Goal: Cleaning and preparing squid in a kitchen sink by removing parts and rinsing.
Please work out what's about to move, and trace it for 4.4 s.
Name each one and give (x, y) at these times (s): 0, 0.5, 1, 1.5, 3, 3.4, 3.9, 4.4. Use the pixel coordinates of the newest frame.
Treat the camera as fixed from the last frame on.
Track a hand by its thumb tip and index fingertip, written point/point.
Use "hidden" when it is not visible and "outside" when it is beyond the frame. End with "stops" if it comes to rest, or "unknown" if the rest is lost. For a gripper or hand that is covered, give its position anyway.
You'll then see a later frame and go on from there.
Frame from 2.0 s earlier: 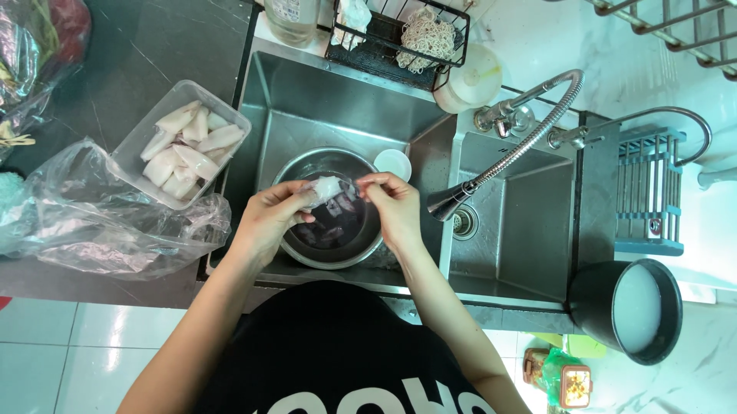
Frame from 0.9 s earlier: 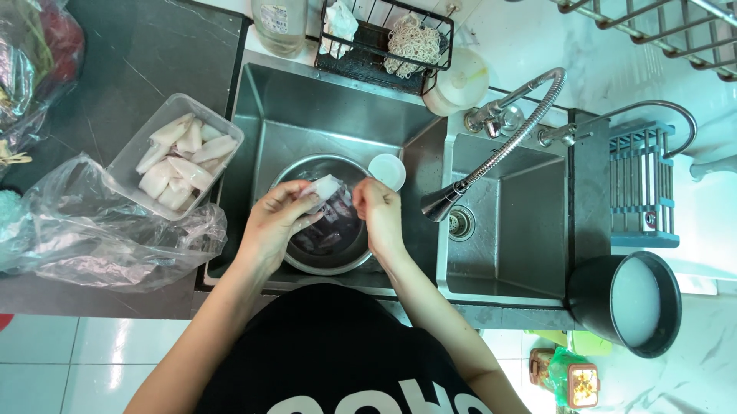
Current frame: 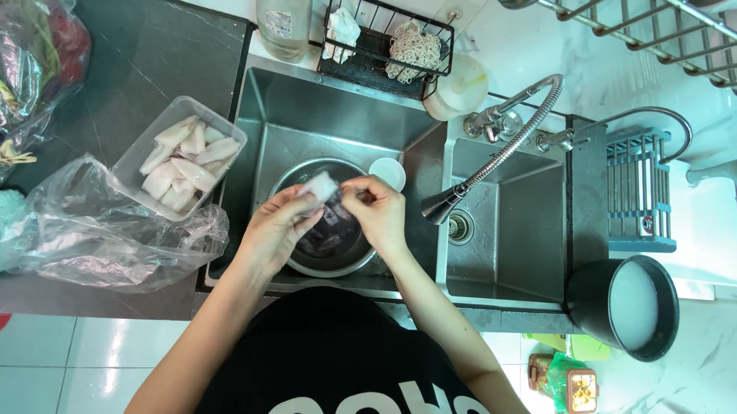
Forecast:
white squid tube: (319, 187) (314, 188) (309, 189) (324, 192) (336, 181) (336, 182) (333, 186) (344, 184)
left hand: (308, 197)/(309, 191) (314, 195)/(313, 185) (293, 179)/(310, 176) (316, 201)/(316, 168) (324, 194)/(329, 189) stops
right hand: (345, 193)/(342, 187) (332, 194)/(330, 187) (335, 205)/(324, 194) (334, 200)/(330, 193) (344, 194)/(340, 184) (344, 193)/(341, 185) (340, 197)/(338, 187) (356, 189)/(351, 181)

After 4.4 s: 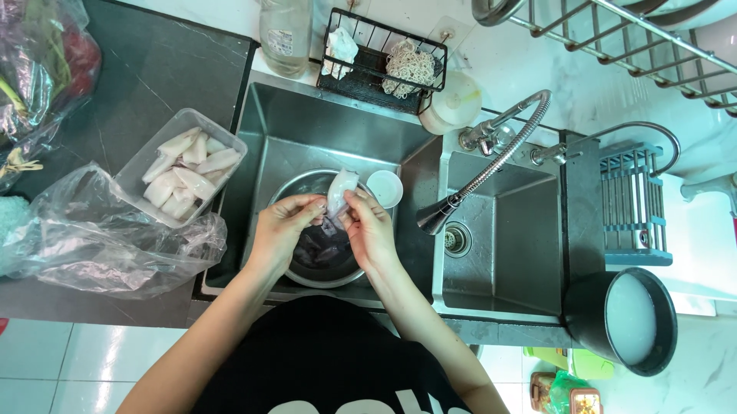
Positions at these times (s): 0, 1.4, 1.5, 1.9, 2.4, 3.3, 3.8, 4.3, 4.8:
left hand: (318, 205)/(324, 200) (325, 201)/(331, 201) (324, 203)/(330, 203) (314, 202)/(321, 199) (301, 195)/(308, 195) (338, 201)/(336, 184) (320, 205)/(319, 194) (327, 203)/(327, 197) (319, 197)/(326, 197)
right hand: (353, 197)/(348, 189) (347, 200)/(344, 185) (338, 198)/(333, 186) (345, 198)/(345, 180) (361, 197)/(358, 185) (345, 208)/(352, 192) (347, 211)/(350, 195) (347, 206)/(351, 193) (352, 207)/(343, 195)

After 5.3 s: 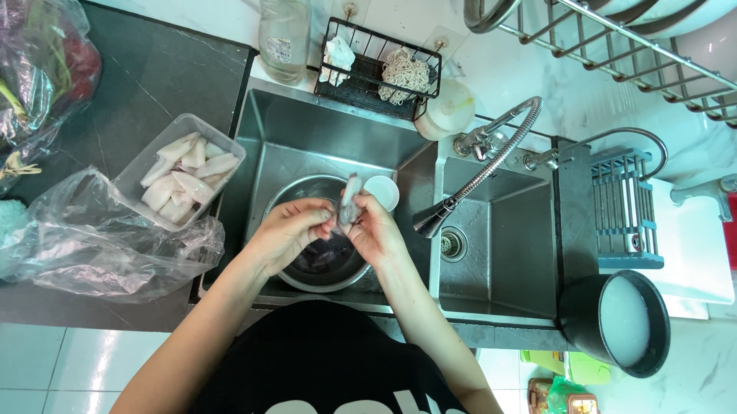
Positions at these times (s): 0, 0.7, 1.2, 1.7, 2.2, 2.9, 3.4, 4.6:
left hand: (322, 212)/(332, 211) (341, 203)/(340, 197) (330, 201)/(332, 195) (313, 205)/(319, 203) (321, 206)/(325, 200) (323, 206)/(327, 204) (294, 206)/(298, 201) (294, 196)/(299, 194)
right hand: (359, 199)/(352, 189) (358, 199)/(359, 188) (354, 198)/(356, 188) (356, 202)/(359, 191) (348, 206)/(352, 197) (357, 205)/(361, 195) (366, 204)/(368, 195) (362, 209)/(363, 198)

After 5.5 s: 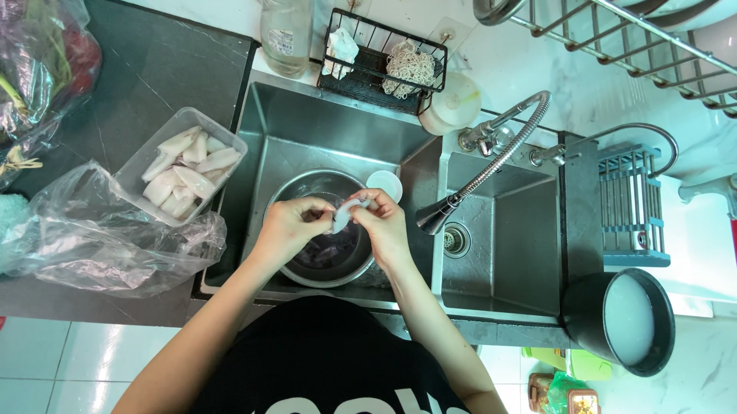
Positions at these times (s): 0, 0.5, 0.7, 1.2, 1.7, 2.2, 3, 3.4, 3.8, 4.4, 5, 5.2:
left hand: (331, 222)/(332, 212) (332, 220)/(333, 216) (324, 216)/(327, 212) (343, 213)/(345, 197) (334, 224)/(337, 209) (329, 213)/(335, 201) (329, 212)/(332, 202) (326, 213)/(334, 194) (318, 191)/(322, 192) (332, 208)/(337, 197) stops
right hand: (354, 209)/(354, 198) (354, 209)/(354, 198) (361, 205)/(361, 194) (346, 219)/(349, 198) (344, 227)/(346, 215) (348, 222)/(347, 210) (347, 221)/(351, 213) (348, 215)/(348, 205) (361, 209)/(354, 201) (355, 216)/(351, 192) (356, 206)/(360, 181) (360, 202)/(363, 182)

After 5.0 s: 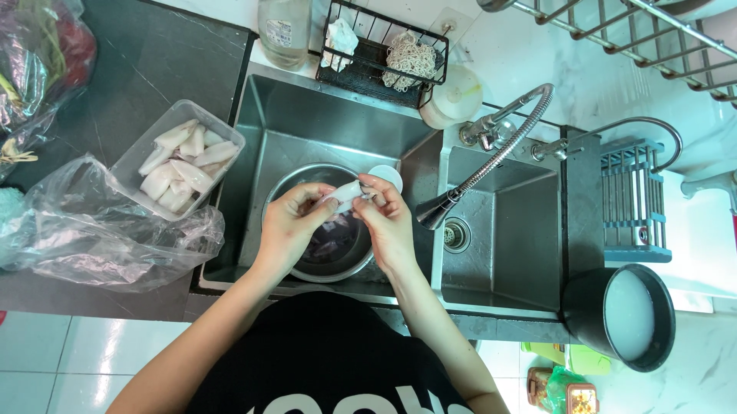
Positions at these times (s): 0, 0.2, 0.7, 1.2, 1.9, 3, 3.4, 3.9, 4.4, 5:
white squid tube: (346, 195) (344, 197) (343, 193) (346, 193) (352, 191) (351, 187) (348, 191) (355, 190) (369, 185) (178, 176)
left hand: (333, 203)/(334, 193) (336, 204)/(337, 195) (327, 197)/(324, 187) (336, 207)/(337, 196) (330, 217)/(333, 217) (338, 207)/(319, 178) (331, 205)/(311, 170) (308, 195)/(279, 177) (293, 195)/(304, 197) (301, 220)/(302, 216)
right hand: (357, 203)/(361, 178) (362, 200)/(365, 179) (352, 204)/(360, 179) (342, 205)/(362, 176) (361, 197)/(378, 170) (358, 195)/(373, 173) (352, 199)/(369, 174) (368, 196)/(379, 175) (389, 191)/(384, 172) (253, 162)/(251, 145)

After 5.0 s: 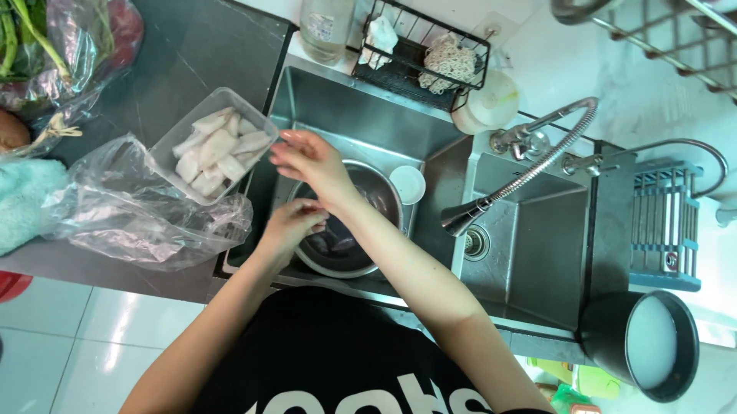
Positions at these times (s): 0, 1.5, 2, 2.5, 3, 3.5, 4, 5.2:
small purplish squid tube: hidden (310, 209) (327, 211) (332, 216) (341, 214) (354, 218) (352, 209) (347, 210)
left hand: (323, 213)/(324, 209) (296, 217)/(296, 206) (321, 218)/(320, 207) (298, 213)/(309, 210) (324, 220)/(322, 211) (297, 207)/(296, 200) (336, 215)/(341, 215) (318, 210)/(325, 209)
right hand: (285, 152)/(283, 134) (318, 210)/(313, 212) (330, 217)/(329, 212) (340, 213)/(340, 209) (344, 213)/(343, 209) (363, 216)/(363, 210) (363, 212)/(363, 201) (360, 213)/(360, 208)

